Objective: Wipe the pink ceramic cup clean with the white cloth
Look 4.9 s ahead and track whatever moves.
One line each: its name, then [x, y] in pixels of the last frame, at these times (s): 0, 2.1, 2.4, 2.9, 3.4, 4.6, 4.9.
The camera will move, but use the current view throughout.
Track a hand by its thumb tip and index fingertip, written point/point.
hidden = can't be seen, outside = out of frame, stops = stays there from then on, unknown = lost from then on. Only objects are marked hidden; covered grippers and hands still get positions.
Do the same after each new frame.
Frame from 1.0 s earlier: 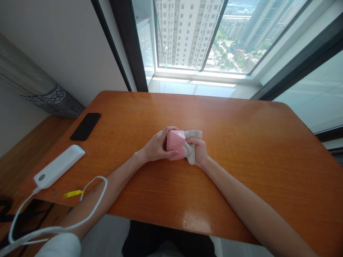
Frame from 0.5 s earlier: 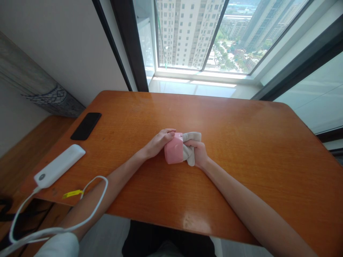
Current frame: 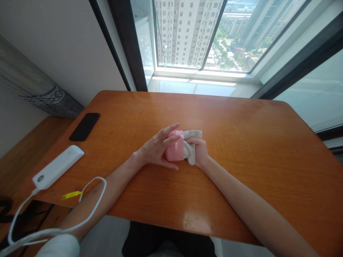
left hand: [175, 170]/[179, 136] [179, 165]/[182, 131] [180, 166]/[181, 130] [179, 163]/[178, 130] [181, 156]/[176, 135] [176, 159]/[182, 146] [176, 155]/[183, 149]

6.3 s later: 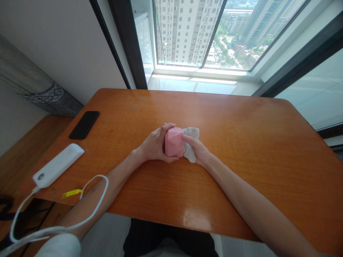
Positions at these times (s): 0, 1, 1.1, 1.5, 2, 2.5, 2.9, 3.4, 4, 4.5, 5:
left hand: [177, 159]/[175, 127] [173, 161]/[180, 136] [173, 161]/[180, 134] [177, 160]/[181, 131] [178, 158]/[176, 128] [176, 144]/[176, 131] [168, 138]/[175, 123] [174, 162]/[179, 135] [177, 161]/[182, 132] [178, 159]/[180, 130] [179, 153]/[178, 129]
right hand: [182, 135]/[176, 135] [184, 128]/[179, 134] [184, 127]/[179, 134] [185, 127]/[181, 135] [184, 126]/[180, 133] [184, 128]/[179, 136] [182, 131]/[177, 134] [184, 131]/[180, 135] [183, 136]/[182, 138] stops

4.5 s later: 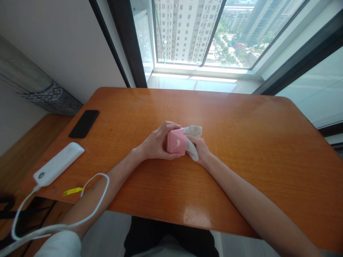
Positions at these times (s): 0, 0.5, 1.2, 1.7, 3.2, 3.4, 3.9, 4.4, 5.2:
pink faceted ceramic cup: [177, 142] [176, 141] [170, 144] [169, 143] [176, 142] [172, 145] [172, 144] [175, 145] [172, 144]
left hand: [179, 158]/[180, 128] [179, 152]/[178, 128] [170, 126]/[176, 131] [168, 155]/[175, 126] [179, 149]/[177, 130] [172, 132]/[176, 134] [165, 147]/[175, 126] [177, 160]/[183, 138] [176, 132]/[176, 133]

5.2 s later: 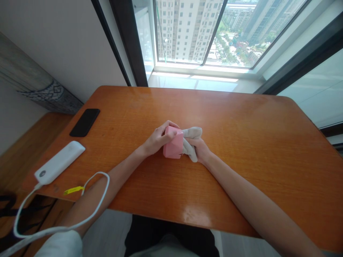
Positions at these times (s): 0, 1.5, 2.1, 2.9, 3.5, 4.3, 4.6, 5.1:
left hand: [178, 131]/[177, 132] [175, 130]/[178, 130] [172, 164]/[178, 136] [182, 151]/[182, 137] [171, 130]/[176, 131] [171, 168]/[181, 147] [175, 158]/[183, 146] [177, 161]/[183, 138]
right hand: [181, 139]/[179, 140] [181, 140]/[178, 141] [181, 140]/[178, 137] [178, 141]/[180, 142] [175, 144]/[179, 143] [178, 140]/[176, 133] [182, 135]/[178, 132] [179, 137]/[177, 129]

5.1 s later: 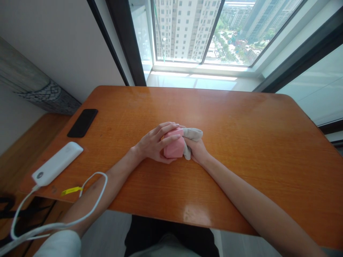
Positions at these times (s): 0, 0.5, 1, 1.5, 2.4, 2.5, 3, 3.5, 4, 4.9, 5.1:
pink faceted ceramic cup: [174, 144] [174, 143] [173, 139] [171, 136] [171, 139] [173, 138] stops
left hand: [176, 160]/[181, 138] [177, 159]/[180, 127] [177, 155]/[177, 119] [176, 147]/[175, 119] [167, 146]/[169, 117] [173, 156]/[173, 122] [176, 159]/[177, 129] [176, 151]/[173, 117] [177, 158]/[182, 129] [177, 142]/[175, 118] [175, 160]/[181, 130]
right hand: [177, 136]/[176, 129] [178, 136]/[178, 135] [177, 137]/[176, 129] [177, 137]/[174, 125] [175, 138]/[176, 137] [177, 137]/[178, 135] [177, 139]/[178, 139] [174, 140]/[178, 141] [179, 135]/[180, 137] stops

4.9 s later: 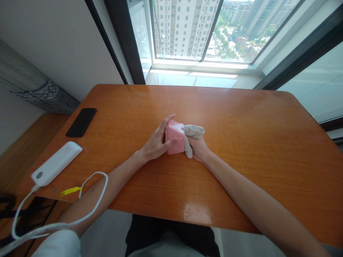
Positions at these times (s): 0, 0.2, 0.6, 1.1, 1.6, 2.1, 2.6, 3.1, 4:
left hand: [177, 141]/[174, 117] [175, 159]/[180, 128] [175, 155]/[179, 127] [178, 153]/[176, 122] [175, 134]/[175, 127] [174, 155]/[182, 130] [178, 148]/[178, 121] [170, 130]/[175, 118] [175, 153]/[176, 119]
right hand: [178, 134]/[179, 134] [179, 134]/[179, 134] [181, 131]/[180, 132] [180, 132]/[181, 135] [178, 134]/[180, 137] [180, 131]/[179, 132] [178, 133]/[181, 137] [176, 135]/[178, 137] [178, 138]/[179, 142]

